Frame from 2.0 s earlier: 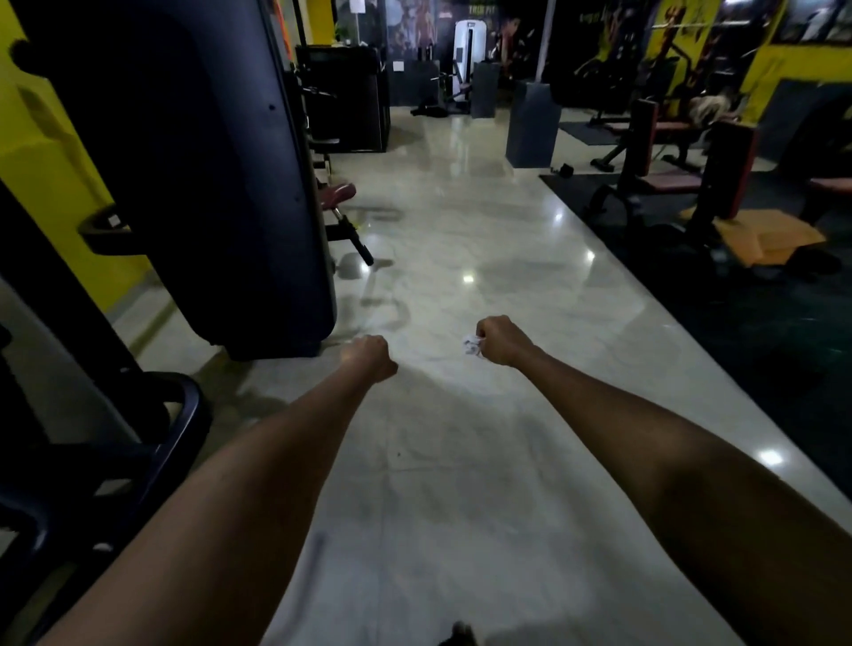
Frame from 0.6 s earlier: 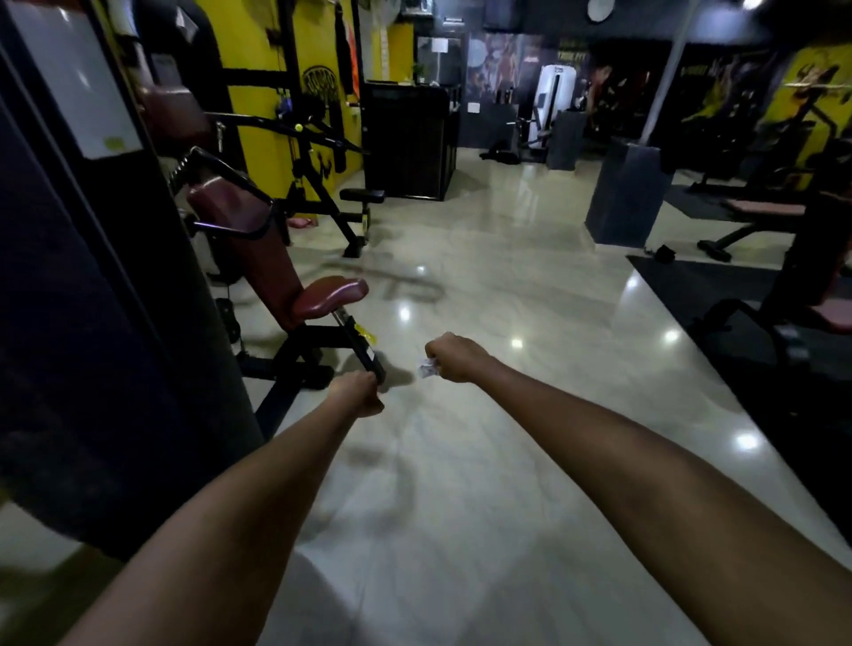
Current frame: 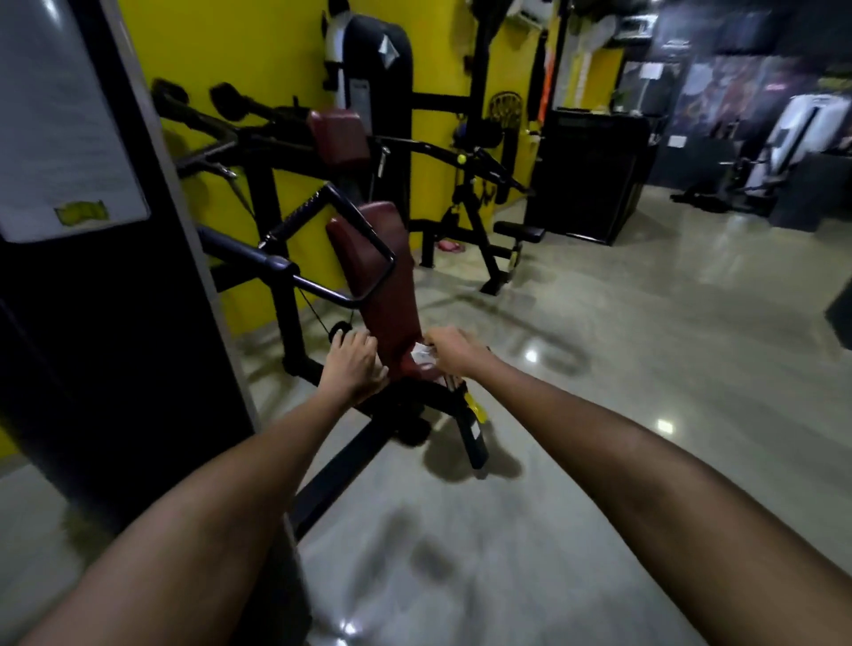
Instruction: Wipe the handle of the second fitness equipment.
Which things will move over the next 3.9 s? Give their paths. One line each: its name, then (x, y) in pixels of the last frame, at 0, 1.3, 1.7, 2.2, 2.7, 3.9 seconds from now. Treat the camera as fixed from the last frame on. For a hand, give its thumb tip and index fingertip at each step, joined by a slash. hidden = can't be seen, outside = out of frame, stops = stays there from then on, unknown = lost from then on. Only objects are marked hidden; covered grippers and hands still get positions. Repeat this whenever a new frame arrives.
white cleaning wipe: (423, 354) (351, 216) (340, 207) (340, 205) (336, 201) (322, 188)
left hand: (381, 354)/(366, 337) (288, 264)/(246, 236) (284, 266)/(246, 241) (287, 267)/(232, 238) (285, 264)/(239, 240) (273, 260)/(229, 237)
right hand: (433, 343)/(430, 344) (356, 215)/(353, 222) (343, 207)/(343, 211) (346, 208)/(345, 212) (342, 202)/(336, 204) (332, 188)/(322, 185)

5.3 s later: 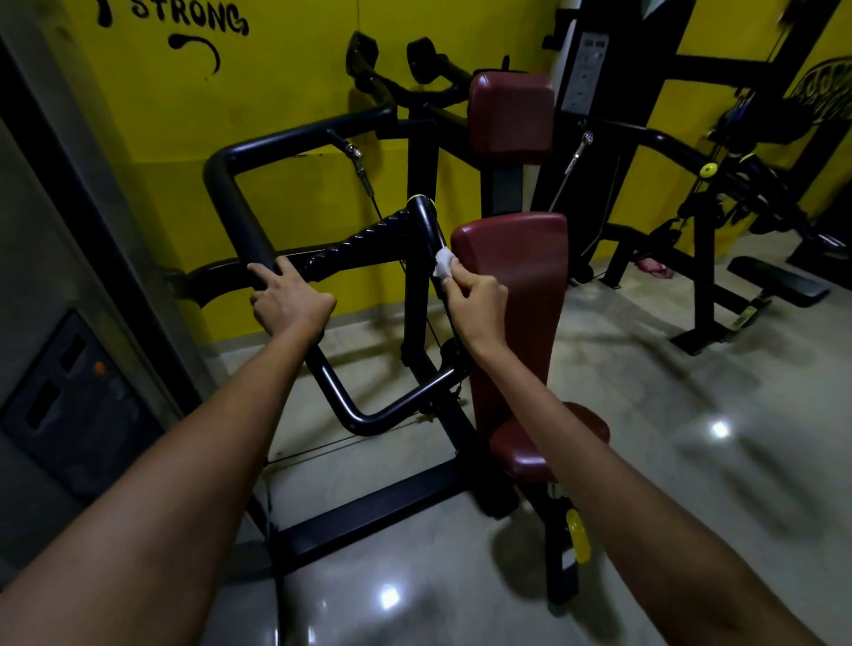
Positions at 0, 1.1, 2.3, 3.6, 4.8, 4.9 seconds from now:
white cleaning wipe: (443, 262) (424, 253) (409, 214) (414, 216) (300, 275) (299, 277)
left hand: (317, 299)/(275, 263) (318, 294)/(274, 264) (310, 302)/(268, 263) (289, 264)/(242, 253) (274, 244)/(251, 228) (273, 244)/(251, 227)
right hand: (449, 279)/(453, 262) (442, 275)/(427, 248) (419, 236)/(405, 210) (424, 228)/(422, 213) (334, 284)/(295, 259) (323, 282)/(294, 254)

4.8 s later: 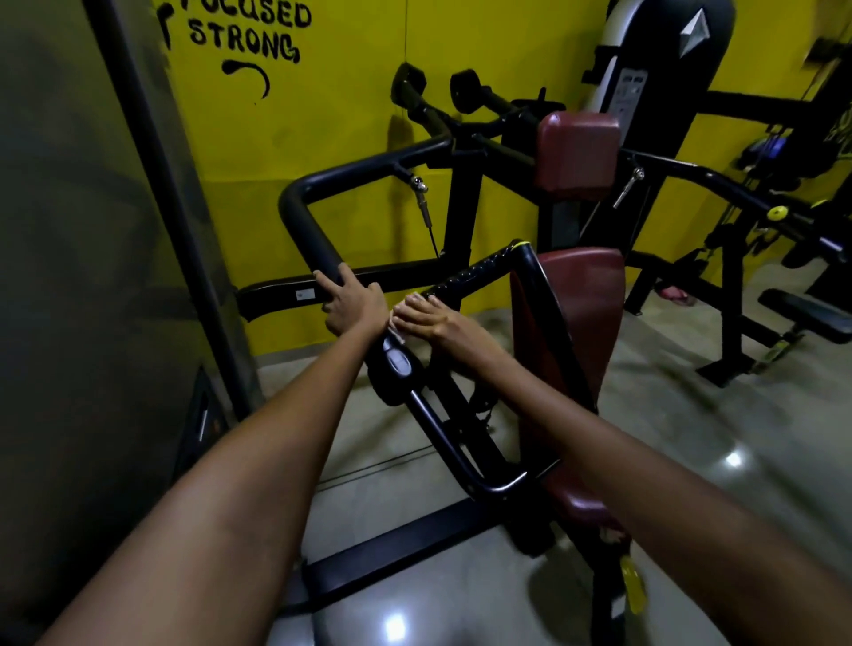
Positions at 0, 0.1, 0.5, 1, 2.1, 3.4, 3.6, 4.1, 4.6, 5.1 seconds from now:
white cleaning wipe: (395, 322) (395, 324) (410, 300) (406, 302) (451, 283) (478, 270) (500, 254) (508, 266) (428, 300) (441, 311)
right hand: (430, 332)/(391, 305) (418, 330)/(389, 300) (428, 313)/(409, 280) (403, 317)/(410, 282) (426, 309)/(450, 264) (415, 282)/(473, 259) (436, 250)/(499, 248) (430, 259)/(486, 253) (390, 324)/(420, 291) (450, 279)/(426, 282)

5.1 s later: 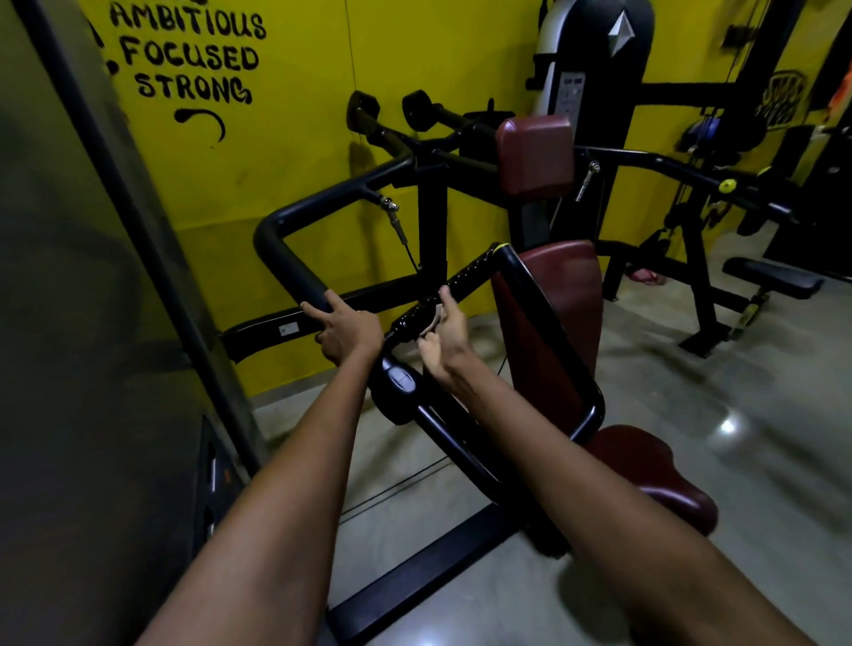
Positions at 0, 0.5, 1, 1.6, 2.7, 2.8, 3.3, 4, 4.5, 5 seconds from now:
white cleaning wipe: (434, 321) (409, 342) (416, 339) (459, 296) (482, 266) (467, 277) (468, 268) (425, 295) (436, 290) (412, 311)
left hand: (353, 315)/(324, 294) (354, 316)/(326, 296) (354, 317)/(326, 297) (354, 316)/(326, 297) (353, 315)/(324, 297) (354, 315)/(325, 298) (367, 316)/(357, 314) (363, 313)/(334, 291) stops
right hand: (439, 288)/(415, 295) (459, 290)/(400, 338) (464, 295)/(412, 328) (410, 286)/(440, 296) (416, 262)/(470, 267) (398, 279)/(454, 277) (410, 275)/(459, 262) (411, 322)/(408, 288) (423, 326)/(422, 277) (428, 354)/(401, 303)

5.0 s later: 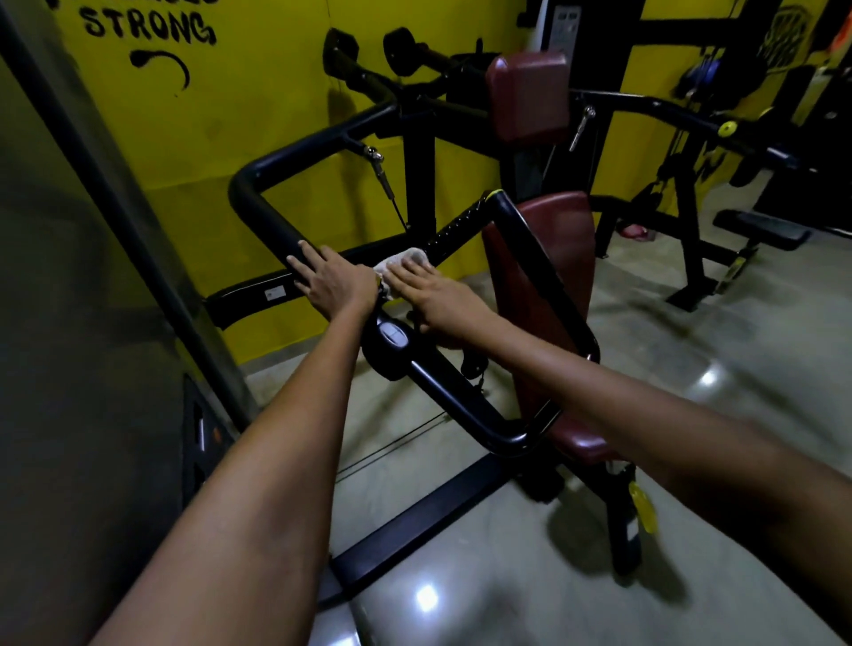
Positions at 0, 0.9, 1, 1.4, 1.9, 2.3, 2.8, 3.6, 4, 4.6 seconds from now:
white cleaning wipe: (402, 264) (422, 249) (409, 261) (408, 264) (414, 260) (401, 261) (421, 288) (562, 250) (526, 218) (478, 209)
left hand: (349, 267)/(316, 247) (338, 271)/(307, 245) (339, 271)/(307, 245) (338, 270)/(307, 246) (338, 269)/(311, 247) (335, 270)/(314, 250) (340, 272)/(329, 260) (407, 321)/(365, 303) (406, 324)/(363, 307) (433, 361)/(375, 366)
right hand: (420, 309)/(391, 256) (436, 293)/(409, 236) (432, 307)/(397, 257) (429, 309)/(399, 260) (436, 295)/(401, 248) (404, 268)/(382, 258) (440, 292)/(423, 280) (594, 246)/(565, 254) (546, 211)/(525, 224) (494, 208)/(469, 211)

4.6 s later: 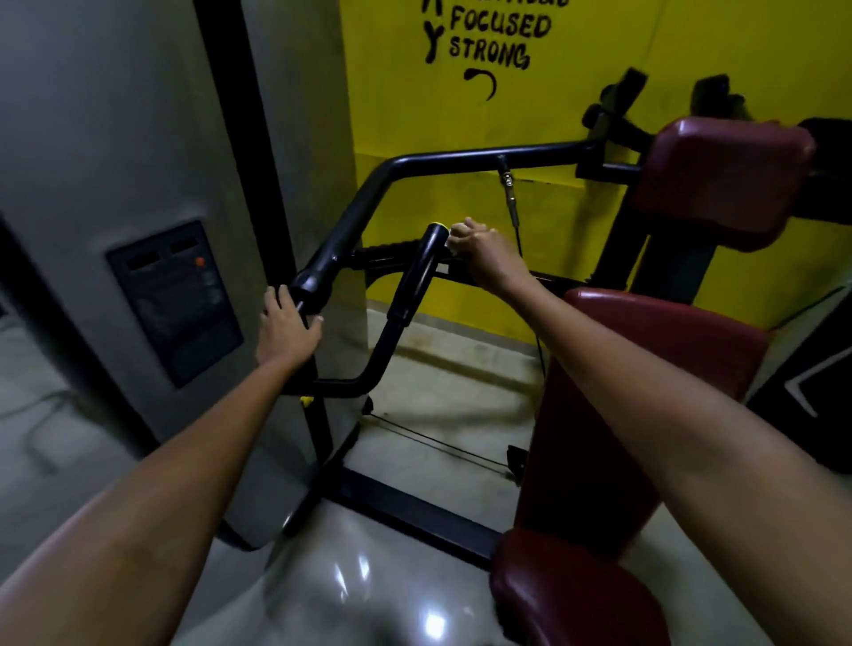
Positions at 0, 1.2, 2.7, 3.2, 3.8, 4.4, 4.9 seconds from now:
white cleaning wipe: (454, 241) (443, 239) (429, 241) (422, 249) (448, 245) (462, 236) (453, 216)
left hand: (316, 316)/(274, 286) (412, 318)/(382, 297) (391, 330)/(381, 317) (389, 328)/(382, 318) (394, 320)/(375, 315) (397, 318)/(375, 314) (401, 320)/(378, 316)
right hand: (468, 248)/(449, 240) (447, 240)/(445, 232) (428, 234)/(427, 236) (424, 251)/(416, 245) (468, 253)/(453, 248) (463, 278)/(460, 236) (473, 242)/(452, 214)

